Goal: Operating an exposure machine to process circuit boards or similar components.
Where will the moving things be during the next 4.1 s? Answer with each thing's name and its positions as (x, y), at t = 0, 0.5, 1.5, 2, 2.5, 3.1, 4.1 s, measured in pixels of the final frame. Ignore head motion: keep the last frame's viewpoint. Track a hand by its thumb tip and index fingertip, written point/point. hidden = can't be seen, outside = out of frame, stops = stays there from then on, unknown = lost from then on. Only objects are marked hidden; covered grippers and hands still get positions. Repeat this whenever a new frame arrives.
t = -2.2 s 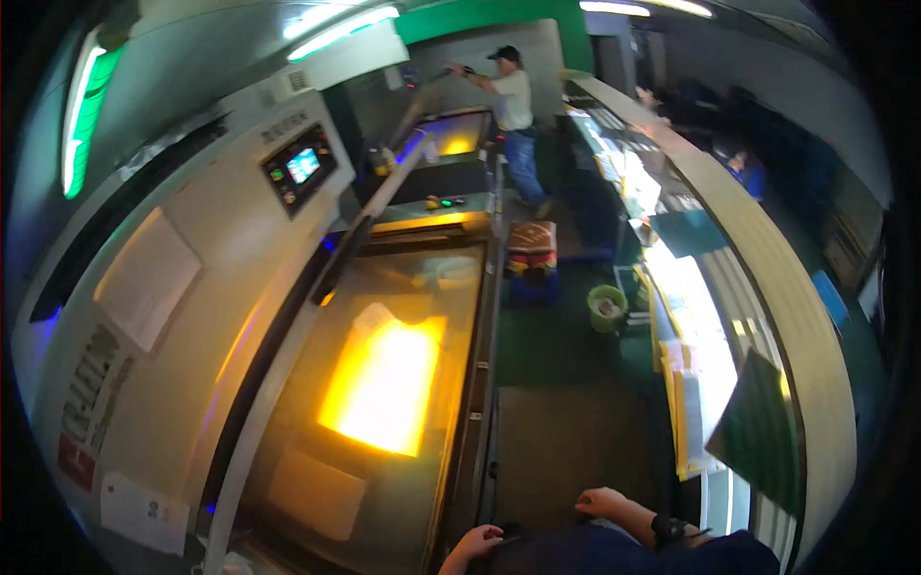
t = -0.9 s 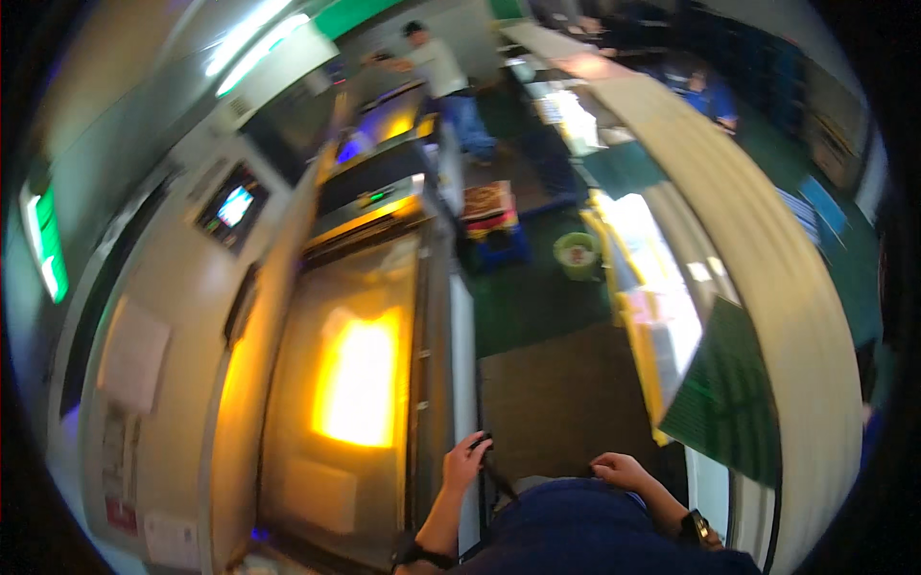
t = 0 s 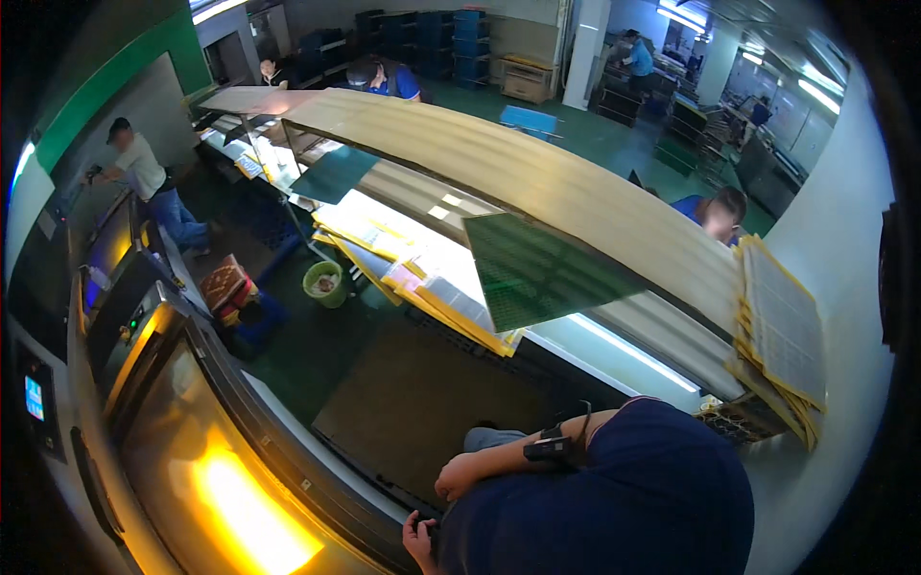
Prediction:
dark rectangular circuit board: hidden hidden (725, 232) (725, 232) (559, 248) (295, 427) outside
framed transparent exposure machine lid: (98, 460) (98, 460) (98, 460) (98, 460) (98, 460) (98, 460) outside
left hand: (422, 524)/(417, 515) (400, 534)/(394, 519) (434, 529)/(433, 519) (427, 529)/(427, 518) (418, 409)/(423, 397) (343, 474)/(325, 468) (363, 564)/outside
right hand: (453, 502)/(445, 496) (445, 481)/(436, 475) (469, 420)/(459, 415) (527, 367)/(523, 326) (538, 318)/(531, 303) (446, 376)/(426, 367) (119, 468)/(102, 467)

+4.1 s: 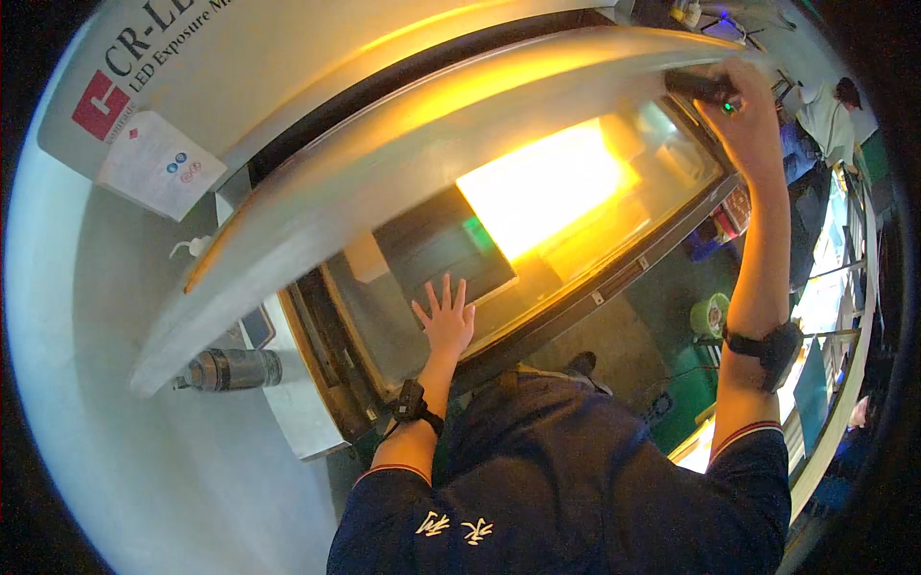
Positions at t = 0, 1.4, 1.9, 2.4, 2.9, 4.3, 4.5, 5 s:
dark rectangular circuit board: (436, 241) (419, 209) stops
framed transparent exposure machine lid: (424, 137) (535, 207) (507, 203) stops
yellow squeegee with blue edge: hidden hidden hidden (639, 348) (517, 322) (510, 325) (428, 222) (393, 136)
left hand: (479, 308)/(464, 281) (493, 287)/(471, 264) (490, 290)/(469, 266) (516, 284)/(489, 266) (470, 378)/(466, 335) (462, 369)/(460, 328) (384, 260)/(385, 226) (351, 172)/(356, 149)
right hand: (704, 107)/(705, 78) (645, 298)/(641, 290) (653, 294)/(646, 283) (704, 319)/(687, 311) (570, 296)/(546, 283) (567, 298)/(537, 285) (488, 200)/(456, 189) (442, 127)/(415, 118)

